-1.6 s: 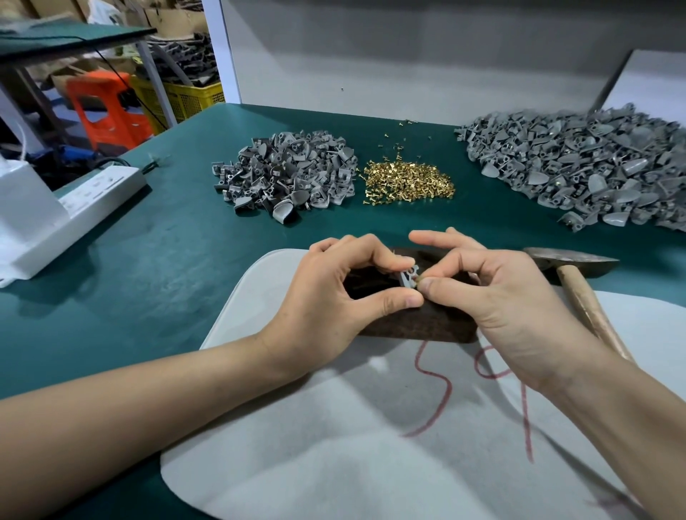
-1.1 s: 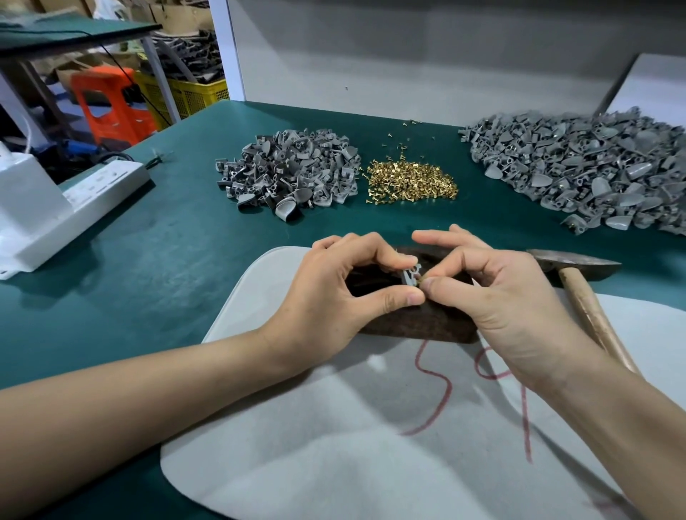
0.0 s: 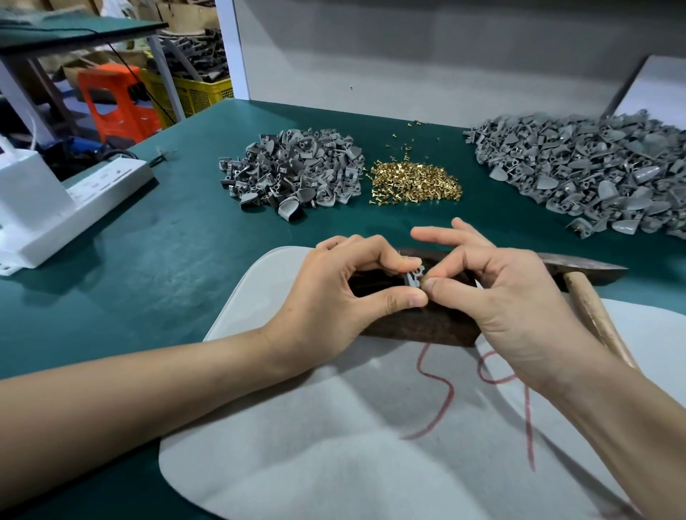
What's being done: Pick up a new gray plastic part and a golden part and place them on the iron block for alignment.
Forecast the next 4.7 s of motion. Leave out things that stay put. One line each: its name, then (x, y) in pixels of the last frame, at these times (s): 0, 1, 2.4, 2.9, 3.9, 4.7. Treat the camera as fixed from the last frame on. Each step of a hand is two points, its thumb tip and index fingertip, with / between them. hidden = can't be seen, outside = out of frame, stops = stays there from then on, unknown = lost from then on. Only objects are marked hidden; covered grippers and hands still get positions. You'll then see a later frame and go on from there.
left hand: (428, 294)/(412, 272) (431, 293)/(432, 254) (426, 296)/(432, 260) (427, 299)/(432, 270) (429, 292)/(424, 263) (428, 285)/(421, 257)
right hand: (420, 292)/(425, 297) (422, 292)/(423, 293) (421, 290)/(426, 292) (421, 291)/(430, 297) (417, 292)/(418, 296) (429, 278)/(417, 277)

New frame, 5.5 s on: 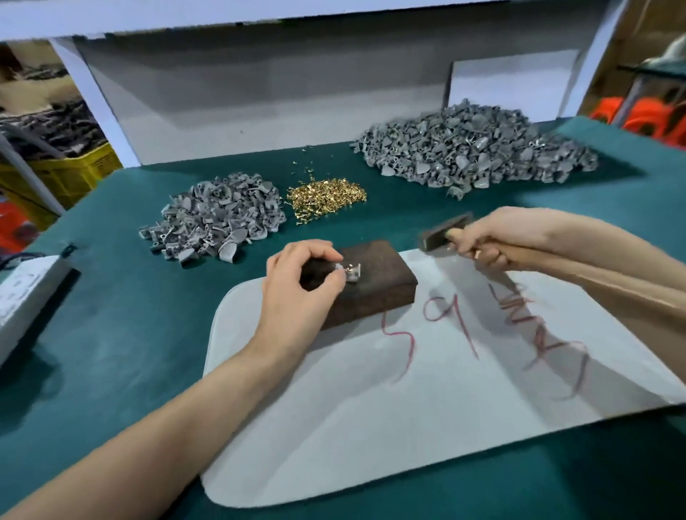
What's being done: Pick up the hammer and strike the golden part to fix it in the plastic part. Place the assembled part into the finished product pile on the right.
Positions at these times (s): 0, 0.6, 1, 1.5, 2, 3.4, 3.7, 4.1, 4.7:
wooden-handled hammer: (552, 265) (426, 279) (388, 254) (410, 296) (407, 281) (505, 274) stops
left hand: (339, 270)/(343, 261) (345, 273)/(343, 273) (345, 272)/(343, 274) (344, 274)/(340, 276) (344, 273)/(340, 275) (376, 131)/(370, 124) (314, 197)/(320, 203) (306, 191)/(318, 196) (306, 206)/(316, 212)
right hand: (458, 251)/(466, 247) (376, 229)/(393, 229) (361, 203)/(387, 197) (364, 250)/(386, 251) (365, 229)/(384, 235) (453, 210)/(433, 219) (444, 208)/(429, 217) stops

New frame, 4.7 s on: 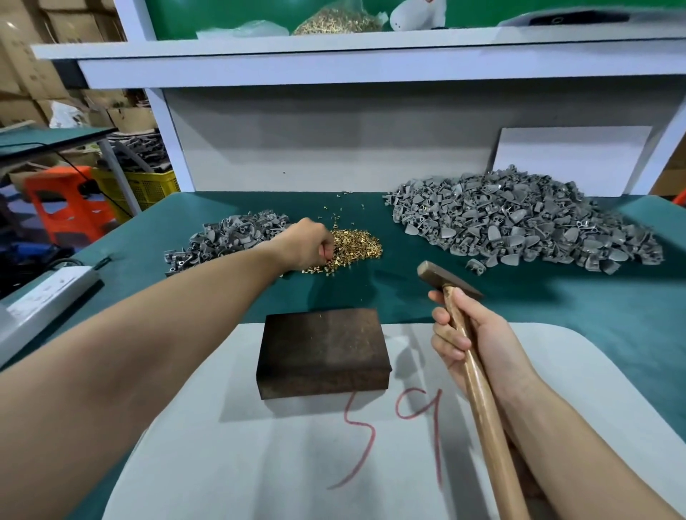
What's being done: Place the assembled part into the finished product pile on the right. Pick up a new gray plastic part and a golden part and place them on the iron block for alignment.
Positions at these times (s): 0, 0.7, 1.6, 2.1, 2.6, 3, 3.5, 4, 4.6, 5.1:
wooden-handled hammer: (480, 391) (479, 393) (446, 410) (446, 411) (385, 469) stops
small brass pin: hidden hidden hidden hidden hidden hidden hidden (301, 346) (298, 350) (289, 363)
left hand: (317, 255)/(325, 261) (293, 230)/(302, 229) (255, 256)/(258, 270) (272, 270)/(276, 278) (324, 336)/(339, 314) (333, 270)/(328, 256) (304, 315)/(315, 277) (310, 357)/(299, 337) (304, 351)/(295, 344) (296, 352)/(298, 345)
right hand: (447, 286)/(429, 294) (446, 286)/(428, 293) (422, 319)/(415, 330) (423, 317)/(427, 322) (434, 296)/(415, 289) (310, 291)/(312, 275) (361, 297)/(332, 295) (296, 355)/(301, 332) (291, 361)/(296, 334) (284, 372)/(291, 339)

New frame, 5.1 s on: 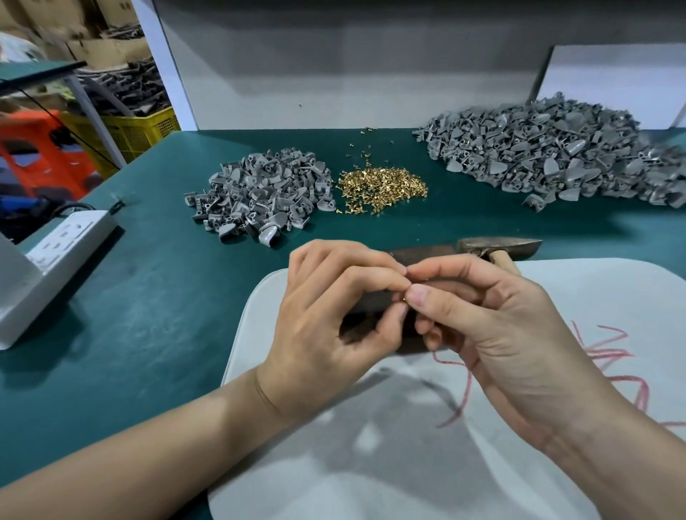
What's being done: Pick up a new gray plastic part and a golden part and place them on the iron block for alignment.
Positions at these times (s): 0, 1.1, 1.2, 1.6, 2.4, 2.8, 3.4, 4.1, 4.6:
small brass pin: (405, 298) (428, 268) (413, 278) (404, 281) hidden hidden (405, 282) stops
left hand: (405, 288)/(408, 279) (408, 284)/(405, 246) (398, 280)/(405, 262) (394, 280)/(394, 278) (399, 285)/(401, 283) (397, 284)/(394, 283) (399, 283)/(401, 283) stops
right hand: (420, 306)/(404, 272) (429, 268)/(426, 265) (413, 280)/(410, 278) (402, 284)/(401, 282) (405, 276)/(402, 284) (402, 276)/(403, 286) (402, 291)/(401, 284) (402, 274)/(403, 278) (405, 279)/(408, 283)

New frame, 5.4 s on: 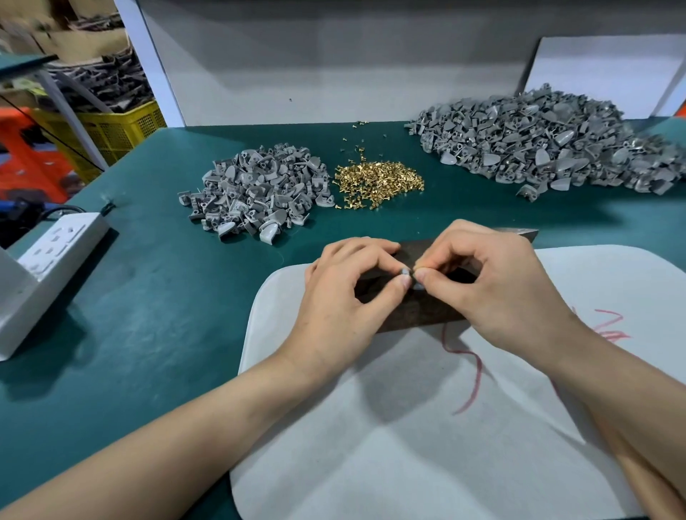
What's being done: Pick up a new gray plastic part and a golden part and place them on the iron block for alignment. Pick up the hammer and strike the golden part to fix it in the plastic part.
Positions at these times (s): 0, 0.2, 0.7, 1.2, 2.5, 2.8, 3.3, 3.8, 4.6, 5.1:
wooden-handled hammer: (602, 429) (602, 429) (602, 429) (602, 429) (676, 348) (616, 356) (612, 318) (561, 364) (597, 291) (583, 304)
gray plastic part: (413, 280) (413, 280) (411, 278) (411, 275) (405, 275) (397, 270) stops
small brass pin: (413, 273) (412, 272) (411, 270) (409, 267) (404, 270) (395, 265) stops
left hand: (409, 277)/(409, 277) (408, 278)/(408, 279) (408, 277)/(407, 278) (397, 273)/(402, 281) (391, 278)/(394, 276) (379, 274)/(382, 272) (383, 273)/(381, 275) (387, 275)/(381, 278) (385, 271)/(381, 278) (380, 270)/(380, 283)
right hand: (414, 271)/(419, 279) (411, 270)/(419, 278) (411, 267)/(418, 279) (434, 253)/(423, 255) (538, 237)/(538, 227) (466, 250)/(448, 231) (464, 224)/(443, 201) (447, 268)/(426, 245) (482, 189)/(464, 191) (515, 218)/(477, 212)

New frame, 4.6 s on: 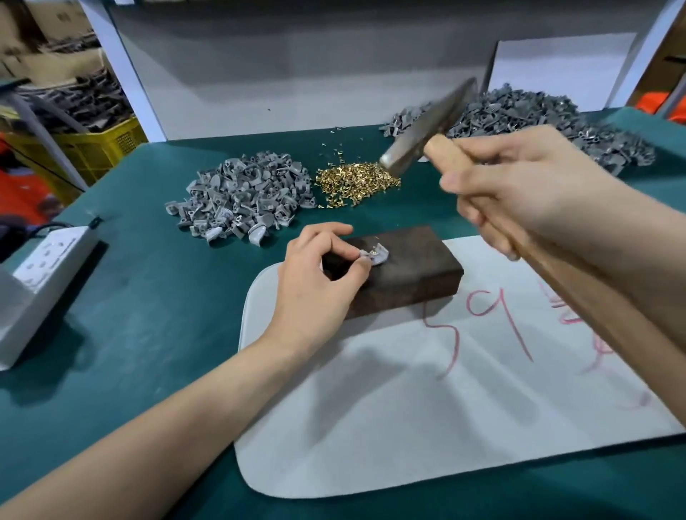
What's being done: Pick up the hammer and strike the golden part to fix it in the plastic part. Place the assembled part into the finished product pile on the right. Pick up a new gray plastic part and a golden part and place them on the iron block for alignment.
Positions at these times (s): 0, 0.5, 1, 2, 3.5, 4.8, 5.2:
wooden-handled hammer: (536, 249) (542, 276) (535, 281) (526, 275) (520, 290) (568, 326) (568, 326)
small brass pin: hidden hidden hidden hidden hidden (403, 244) (380, 255)
left hand: (366, 259)/(363, 265) (362, 258)/(362, 269) (427, 91)/(430, 98) (298, 166)/(315, 173) (366, 241)/(391, 212) (372, 256)/(384, 248) (370, 264)/(374, 262)
right hand: (444, 176)/(430, 179) (480, 203)/(447, 201) (467, 205)/(451, 211) (458, 205)/(450, 211) (465, 222)/(478, 242) (404, 241)/(407, 243) (380, 253)/(384, 256)

